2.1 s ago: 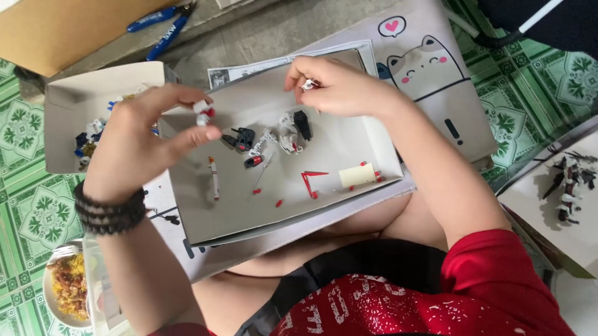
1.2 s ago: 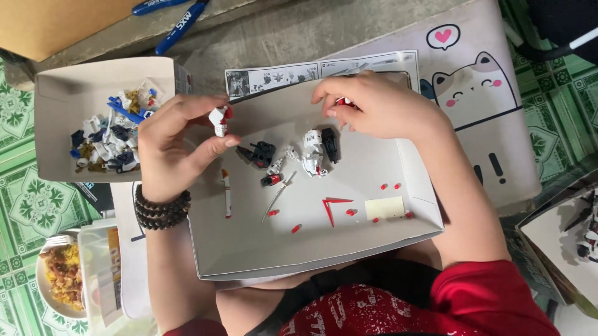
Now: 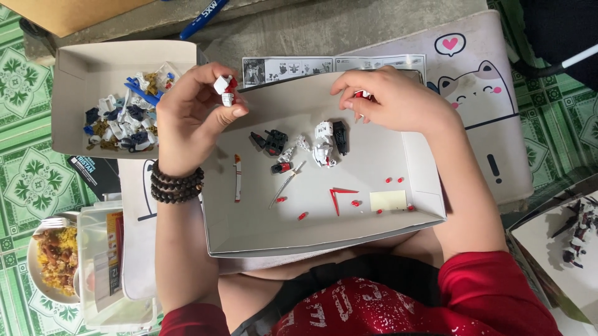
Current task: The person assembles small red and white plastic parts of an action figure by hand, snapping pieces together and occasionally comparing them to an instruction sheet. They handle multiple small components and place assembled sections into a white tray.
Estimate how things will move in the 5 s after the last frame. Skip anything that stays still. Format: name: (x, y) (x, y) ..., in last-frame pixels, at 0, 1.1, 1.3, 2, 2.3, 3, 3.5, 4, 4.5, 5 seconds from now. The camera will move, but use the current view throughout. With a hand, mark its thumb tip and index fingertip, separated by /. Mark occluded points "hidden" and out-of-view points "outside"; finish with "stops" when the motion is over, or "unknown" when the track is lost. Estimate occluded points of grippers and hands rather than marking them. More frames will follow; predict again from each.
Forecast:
small red and white figure part: (226, 89) (265, 114) (265, 116) (264, 108) (261, 108) (265, 123) (267, 126) (265, 123) (265, 116) (270, 119)
small red and white figure part: (362, 94) hidden hidden hidden hidden hidden hidden hidden (355, 154) (355, 154)
left hand: (247, 109)/(232, 75) (252, 114)/(258, 86) (251, 112)/(256, 91) (257, 115)/(251, 105) (255, 114)/(252, 99) (261, 125)/(259, 117) (264, 128)/(260, 123) (261, 127)/(260, 122) (261, 120)/(257, 111) (260, 122)/(261, 120)
right hand: (352, 105)/(339, 97) (280, 115)/(260, 98) (264, 117)/(252, 98) (271, 111)/(253, 92) (277, 105)/(250, 94) (282, 118)/(264, 120) (281, 118)/(285, 127) (279, 116)/(283, 126) (280, 113)/(273, 111) (287, 114)/(285, 114)

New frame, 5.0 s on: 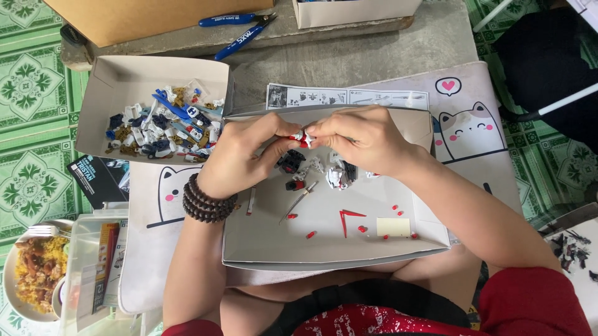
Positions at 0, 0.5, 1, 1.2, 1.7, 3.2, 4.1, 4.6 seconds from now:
small red and white figure part: (301, 138) (298, 124) (298, 123) (295, 121) (291, 119) (294, 114) (296, 123) (299, 125)
small red and white figure part: (372, 175) (372, 175) (372, 175) (372, 175) hidden hidden (384, 175) (374, 143)
left hand: (293, 140)/(295, 137) (289, 135)/(286, 128) (299, 140)/(291, 128) (302, 138)/(287, 100) (298, 135)/(295, 104) (291, 127)/(289, 107) (296, 136)/(298, 114) (296, 140)/(301, 117)
right hand: (315, 135)/(314, 135) (311, 127)/(303, 108) (318, 120)/(303, 125) (315, 110)/(303, 115) (306, 117)/(296, 118) (304, 114)/(301, 110) (382, 183)/(375, 166) (371, 148)/(354, 151)

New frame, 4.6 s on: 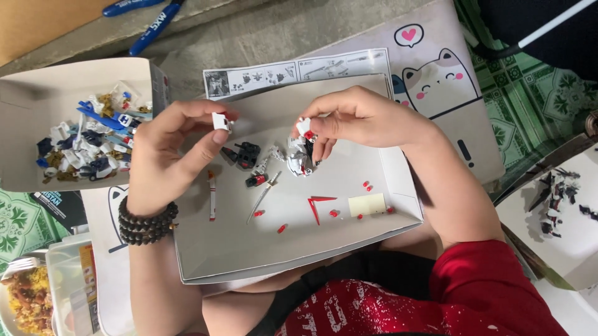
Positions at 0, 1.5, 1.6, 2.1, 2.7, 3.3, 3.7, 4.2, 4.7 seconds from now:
small red and white figure part: (222, 122) (231, 132) (231, 133) (230, 134) (226, 129) (221, 133) (215, 128) stops
small red and white figure part: (306, 129) (296, 115) (296, 116) (302, 110) (300, 113) (300, 110) (301, 111) (303, 111) (302, 116)
left hand: (225, 140)/(223, 112) (232, 152)/(233, 131) (232, 151)/(233, 129) (232, 152)/(233, 130) (228, 146)/(229, 124) (223, 147)/(216, 123) (212, 137)/(215, 118) (200, 131)/(206, 109) (204, 134)/(214, 110)
right hand: (313, 130)/(298, 135) (313, 130)/(303, 109) (315, 135)/(299, 103) (311, 138)/(295, 98) (308, 138)/(294, 103) (308, 135)/(292, 97) (308, 136)/(292, 98) (307, 136)/(293, 98) (307, 138)/(291, 106)

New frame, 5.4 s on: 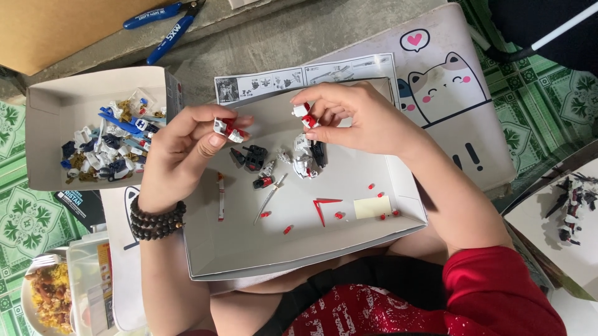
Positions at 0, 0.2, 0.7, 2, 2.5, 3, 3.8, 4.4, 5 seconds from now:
small red and white figure part: (229, 130) (233, 133) (221, 129) (227, 129) (228, 127) (225, 129) (210, 119) (211, 117) (216, 124)
small red and white figure part: (305, 115) (302, 108) hidden hidden (243, 105) (245, 96) (242, 102) (241, 110) (240, 113)
left hand: (223, 139)/(230, 115) (229, 143)/(232, 119) (222, 134)/(225, 112) (212, 124)/(228, 118) (215, 127)/(225, 116) (233, 145)/(223, 112) (215, 134)/(208, 107) (210, 131)/(203, 101) (215, 131)/(213, 110)
right hand: (311, 139)/(295, 106) (316, 129)/(295, 118) (226, 139)/(229, 144) (240, 123)/(244, 138) (237, 127)/(240, 126) (242, 120)/(220, 108) (246, 120)/(229, 72) (248, 124)/(224, 92) (243, 135)/(227, 96)

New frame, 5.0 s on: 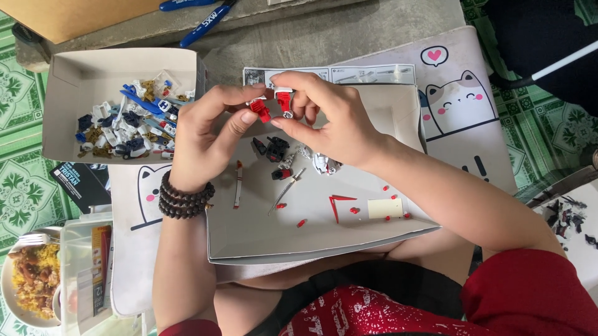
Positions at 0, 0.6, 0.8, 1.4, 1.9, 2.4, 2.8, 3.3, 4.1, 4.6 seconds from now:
small red and white figure part: (259, 108) (257, 113) (256, 105) (261, 104) (264, 105) (278, 123) (279, 118) (276, 112) (278, 93) (276, 99)
small red and white figure part: (284, 101) (288, 100) (286, 101) (284, 102) (263, 137) (264, 119) (264, 114) (254, 107) stops
left hand: (256, 115)/(259, 94) (256, 113)/(263, 92) (249, 111)/(249, 82) (256, 111)/(255, 86) (261, 115)/(264, 95) (261, 118)/(270, 101) (261, 117)/(273, 102) (252, 108)/(262, 90) (250, 111)/(259, 88) (248, 113)/(256, 86)
right hand: (279, 123)/(278, 82) (282, 115)/(273, 81) (279, 115)/(275, 78) (273, 123)/(272, 78) (261, 161)/(247, 111) (256, 144)/(248, 89) (257, 144)/(253, 84) (272, 122)/(270, 94) (281, 105)/(271, 78) (279, 112)/(273, 90)

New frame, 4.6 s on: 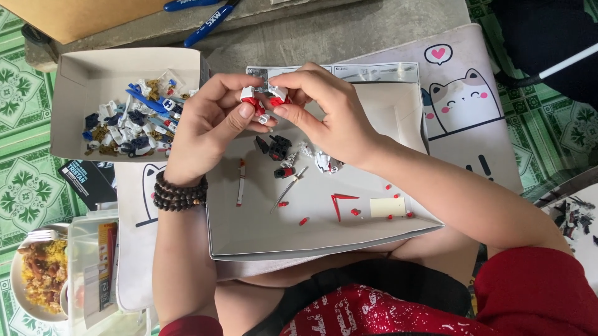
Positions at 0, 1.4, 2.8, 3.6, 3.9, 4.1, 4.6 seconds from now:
small red and white figure part: (253, 104) (221, 102) (257, 92) (253, 94) (252, 96) (253, 97) (265, 113)
left hand: (250, 109)/(258, 82) (243, 108)/(243, 62) (253, 103)/(248, 78) (259, 108)/(247, 85) (261, 109)/(244, 87) (262, 111)/(249, 87) (269, 132)/(261, 105)
right hand: (281, 108)/(275, 86) (286, 110)/(289, 89) (286, 101)/(269, 70) (288, 106)/(270, 77) (284, 111)/(268, 79) (284, 109)/(277, 74) (288, 127)/(272, 111)

